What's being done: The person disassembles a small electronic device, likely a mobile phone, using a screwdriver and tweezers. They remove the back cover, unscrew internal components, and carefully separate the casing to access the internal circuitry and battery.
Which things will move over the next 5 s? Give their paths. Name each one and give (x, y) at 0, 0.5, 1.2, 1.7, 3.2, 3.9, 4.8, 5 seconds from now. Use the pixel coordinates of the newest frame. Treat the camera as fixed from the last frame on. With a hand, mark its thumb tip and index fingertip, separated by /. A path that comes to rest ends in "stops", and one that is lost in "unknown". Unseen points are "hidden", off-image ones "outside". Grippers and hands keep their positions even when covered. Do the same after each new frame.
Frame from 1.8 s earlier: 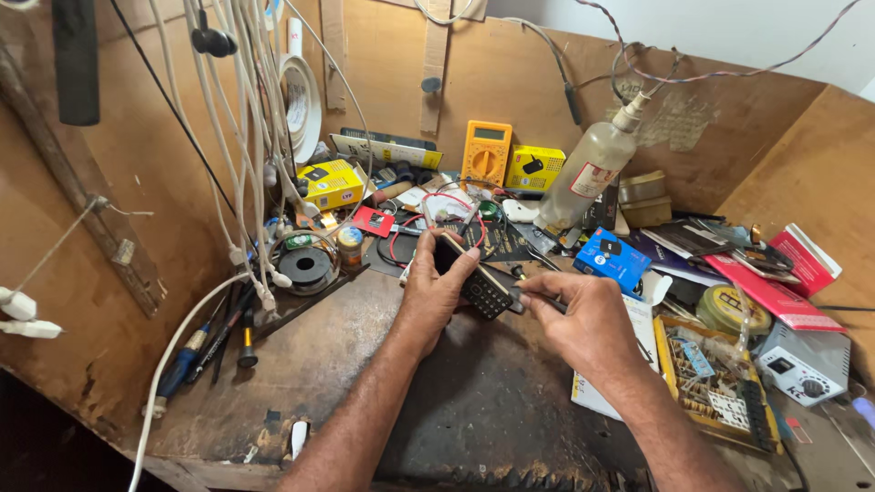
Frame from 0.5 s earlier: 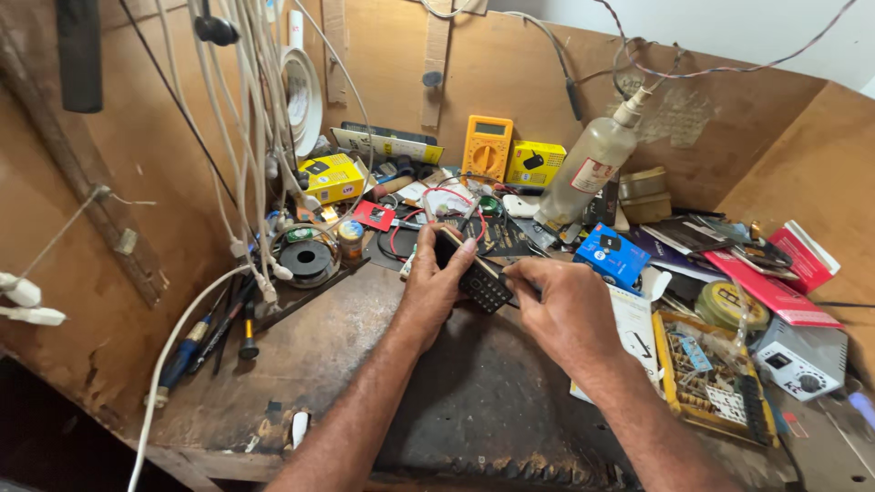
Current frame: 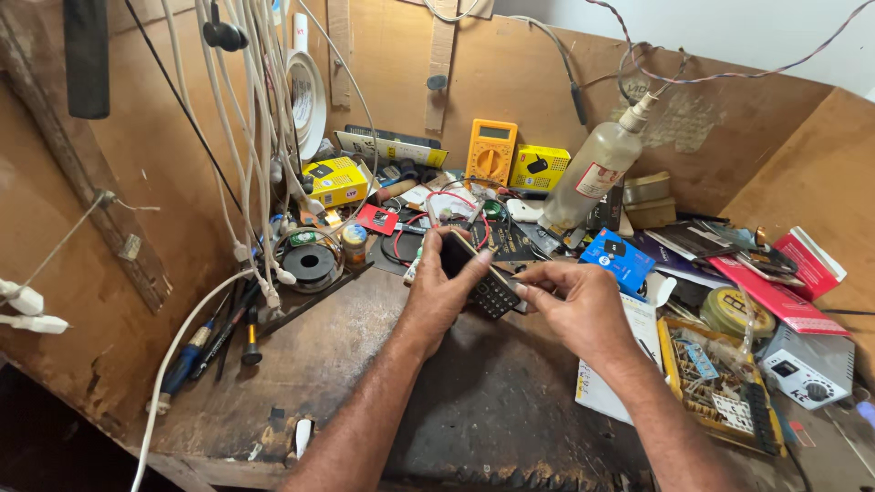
flat metal pry tool with yellow band: (536, 295) (525, 291) (527, 297) (523, 286) (514, 292) (509, 280) (515, 298) (515, 298)
left hand: (489, 257)/(467, 240) (498, 279)/(463, 234) (512, 291)/(445, 216) (528, 308)/(434, 209) (501, 305)/(458, 213) (501, 304)/(456, 214) (495, 310)/(460, 215) (497, 311)/(461, 215)
right hand: (520, 291)/(516, 278) (514, 291)/(512, 285) (516, 294)/(515, 289) (518, 285)/(516, 281) (504, 286)/(506, 278) (497, 271)/(505, 267) (496, 275)/(497, 276) (497, 275)/(498, 275)

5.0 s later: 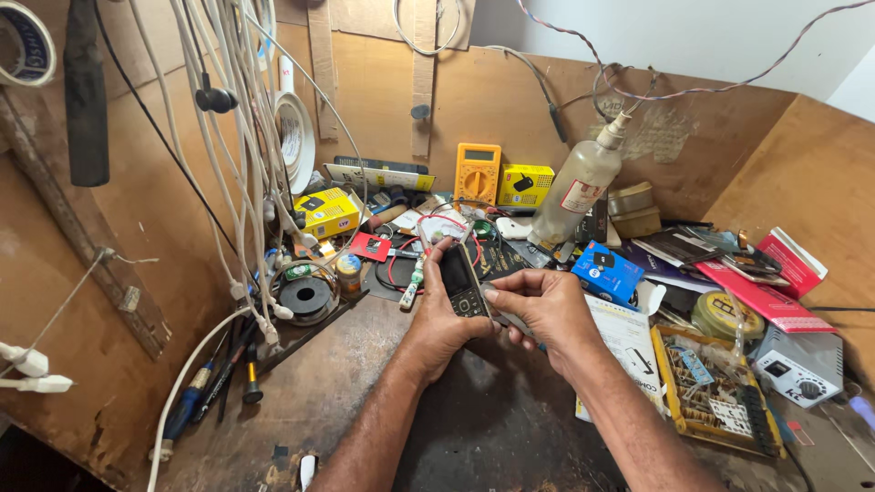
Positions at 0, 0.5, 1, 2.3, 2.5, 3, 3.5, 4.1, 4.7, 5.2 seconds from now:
flat metal pry tool with yellow band: (509, 316) (495, 307) (499, 310) (496, 305) (498, 305) (491, 285) (493, 284) (488, 275) stops
left hand: (491, 330)/(451, 238) (493, 326)/(451, 236) (494, 327)/(450, 235) (490, 326)/(447, 239) (492, 324)/(450, 241) (491, 306)/(453, 242) (487, 312)/(456, 241) (492, 310)/(454, 241) (490, 308)/(454, 243) (497, 312)/(457, 245)
right hand: (489, 294)/(491, 293) (490, 294)/(496, 290) (495, 294)/(500, 296) (482, 281)/(488, 284) (483, 282)/(489, 285) (484, 278)/(493, 273) (489, 279)/(497, 273) (483, 269)/(489, 271) stops

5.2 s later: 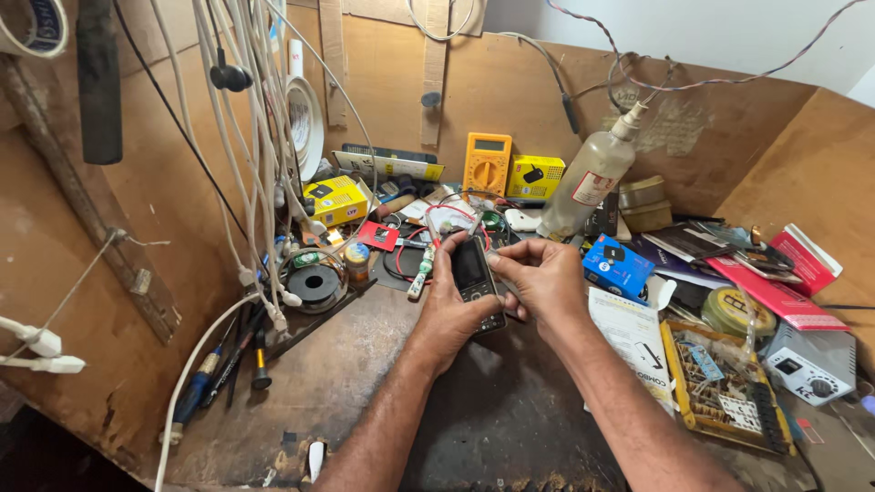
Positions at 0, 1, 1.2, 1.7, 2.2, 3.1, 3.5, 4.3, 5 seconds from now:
black keypad mobile phone: (477, 284) (457, 273) (448, 273) (453, 270) (455, 272) (458, 273) (470, 280) (474, 281) (477, 282)
flat metal pry tool with yellow band: (499, 268) (506, 299) (507, 300) (505, 299) (508, 307) (536, 302) (539, 306) (599, 353) (599, 353)
left hand: (506, 303)/(466, 235) (481, 278)/(435, 233) (472, 276)/(421, 233) (478, 280)/(421, 228) (478, 282)/(428, 227) (463, 265)/(458, 248) (440, 251)/(465, 244) (457, 260)/(461, 238) (462, 256)/(472, 249)
right hand: (492, 256)/(498, 259) (507, 296)/(509, 296) (500, 296)/(505, 293) (497, 297)/(504, 287) (496, 301)/(499, 302) (528, 293)/(532, 295) (534, 294)/(546, 278) (503, 323)/(491, 300) (503, 323)/(498, 279)

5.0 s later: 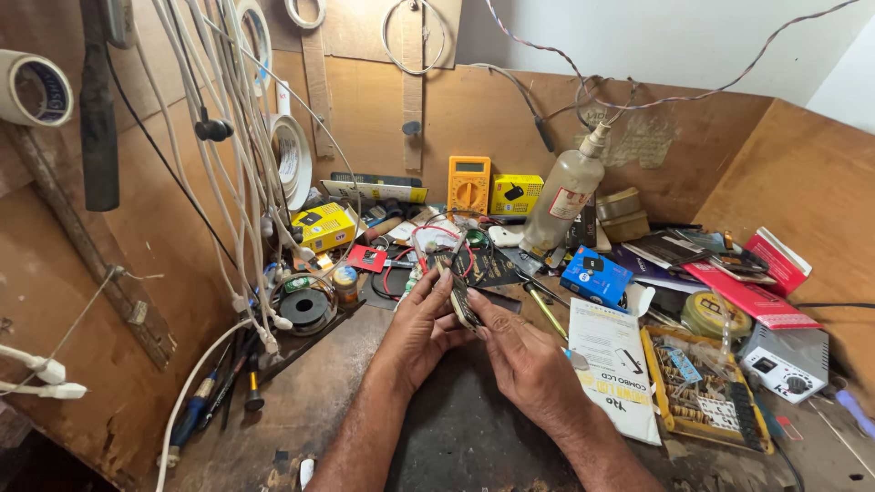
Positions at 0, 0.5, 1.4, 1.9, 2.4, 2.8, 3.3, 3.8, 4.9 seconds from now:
left hand: (446, 273)/(457, 266) (459, 283)/(463, 267) (471, 297)/(466, 267) (471, 297)/(459, 265) (474, 296)/(468, 269) (466, 293)/(465, 268) (463, 290)/(464, 269) (464, 297)/(440, 260) (464, 296)/(436, 250)
right hand: (483, 334)/(474, 293) (489, 332)/(481, 284) (500, 330)/(489, 284) (496, 328)/(488, 282) (494, 322)/(497, 276) (489, 326)/(488, 281) (487, 324)/(490, 278) (487, 325)/(483, 293) (484, 331)/(477, 309)

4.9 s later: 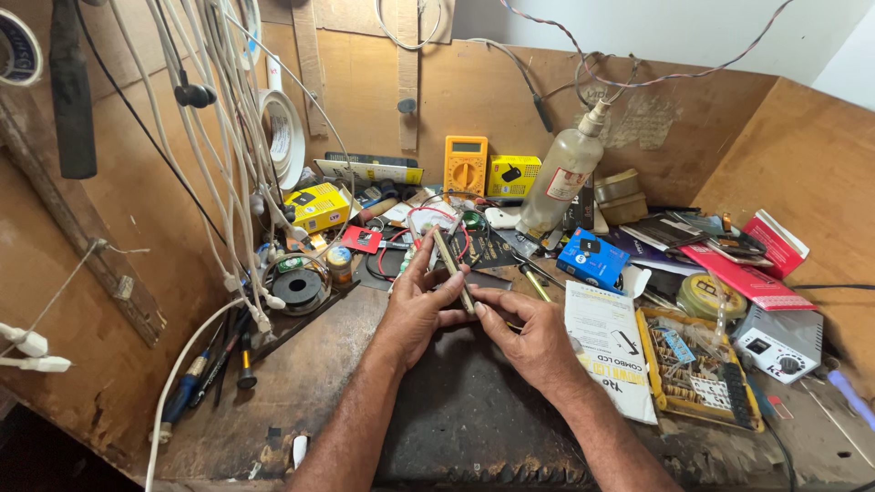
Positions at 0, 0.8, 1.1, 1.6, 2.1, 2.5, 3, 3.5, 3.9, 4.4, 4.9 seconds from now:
black keypad mobile phone: (453, 271) (449, 272) (451, 272) (453, 268) (445, 282) (435, 265) (465, 279) (458, 258) (433, 280) stops
flat metal pry tool with yellow band: (573, 343) (573, 343) (573, 343) (573, 343) (517, 307) (507, 285) (526, 273) (506, 244) (465, 282) (461, 289) (457, 294)
left hand: (459, 277)/(431, 231) (449, 267)/(437, 230) (448, 265)/(437, 231) (449, 262)/(432, 236) (450, 266)/(448, 250) (424, 252)/(409, 242) (461, 271)/(433, 250) (479, 275)/(437, 216) (413, 243)/(408, 242) stops
right hand: (479, 312)/(472, 290) (464, 297)/(469, 273) (456, 277)/(468, 268) (521, 269)/(527, 269) (516, 308)/(527, 303) (496, 282)/(501, 285) (504, 273)/(510, 275) (493, 238)/(493, 259) (462, 280)/(465, 268) (459, 289)/(460, 270) (456, 290)/(456, 271)

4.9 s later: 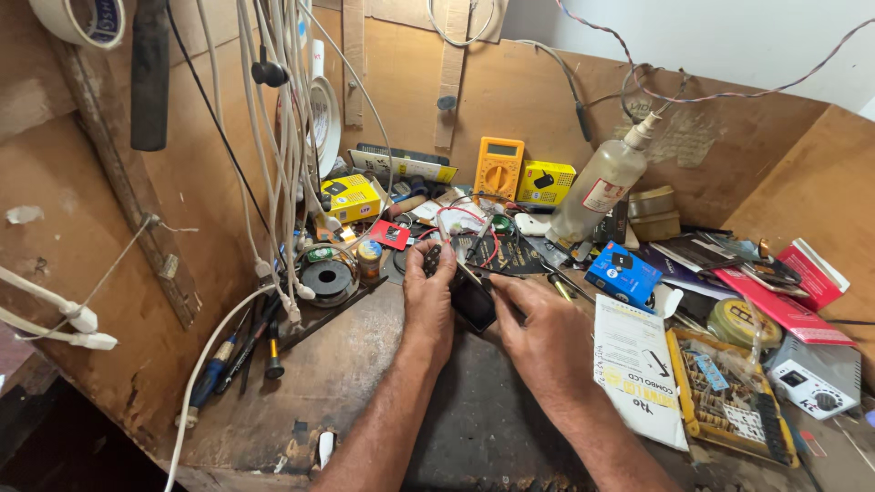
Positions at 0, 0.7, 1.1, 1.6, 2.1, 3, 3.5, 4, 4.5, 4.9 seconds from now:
flat metal pry tool with yellow band: (509, 303) (526, 311) (523, 311) (515, 315) (556, 322) (560, 315) (565, 311) (533, 310) (497, 315) (525, 322)
right hand: (495, 297)/(496, 278) (505, 300)/(501, 284) (503, 303)/(502, 290) (508, 309)/(506, 297) (515, 314)/(514, 298) (517, 316)/(510, 314) (518, 319)/(511, 304) (510, 308)/(514, 299) (505, 307)/(507, 300) (507, 311)/(510, 315)

